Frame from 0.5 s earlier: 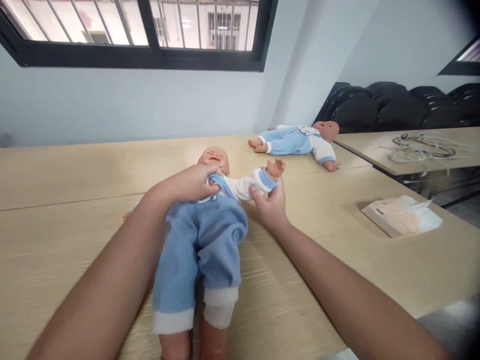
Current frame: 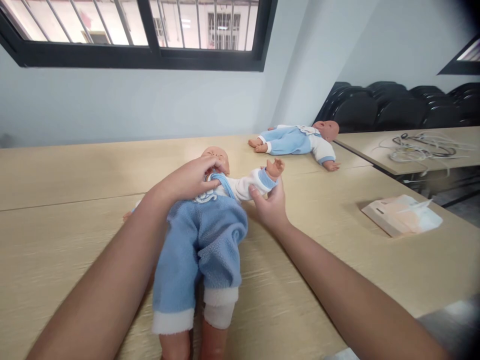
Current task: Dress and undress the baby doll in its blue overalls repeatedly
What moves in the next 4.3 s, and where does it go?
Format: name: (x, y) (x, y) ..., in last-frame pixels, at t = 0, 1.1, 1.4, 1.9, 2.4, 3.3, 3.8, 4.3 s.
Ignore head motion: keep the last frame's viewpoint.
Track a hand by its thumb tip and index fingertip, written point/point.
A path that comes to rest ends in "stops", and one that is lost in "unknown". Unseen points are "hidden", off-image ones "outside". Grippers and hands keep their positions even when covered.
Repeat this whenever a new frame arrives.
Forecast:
left hand: (218, 182)/(226, 174) (217, 182)/(225, 181) (218, 183)/(224, 181) (230, 173)/(227, 180) (230, 173)/(225, 183) (231, 203)/(220, 191) (224, 202)/(223, 187) (242, 192)/(223, 202)
right hand: (251, 186)/(263, 167) (250, 187)/(257, 175) (250, 188)/(256, 172) (251, 189)/(253, 166) (245, 192)/(235, 192) (246, 186)/(245, 192) (244, 191)/(244, 194) (249, 186)/(249, 191)

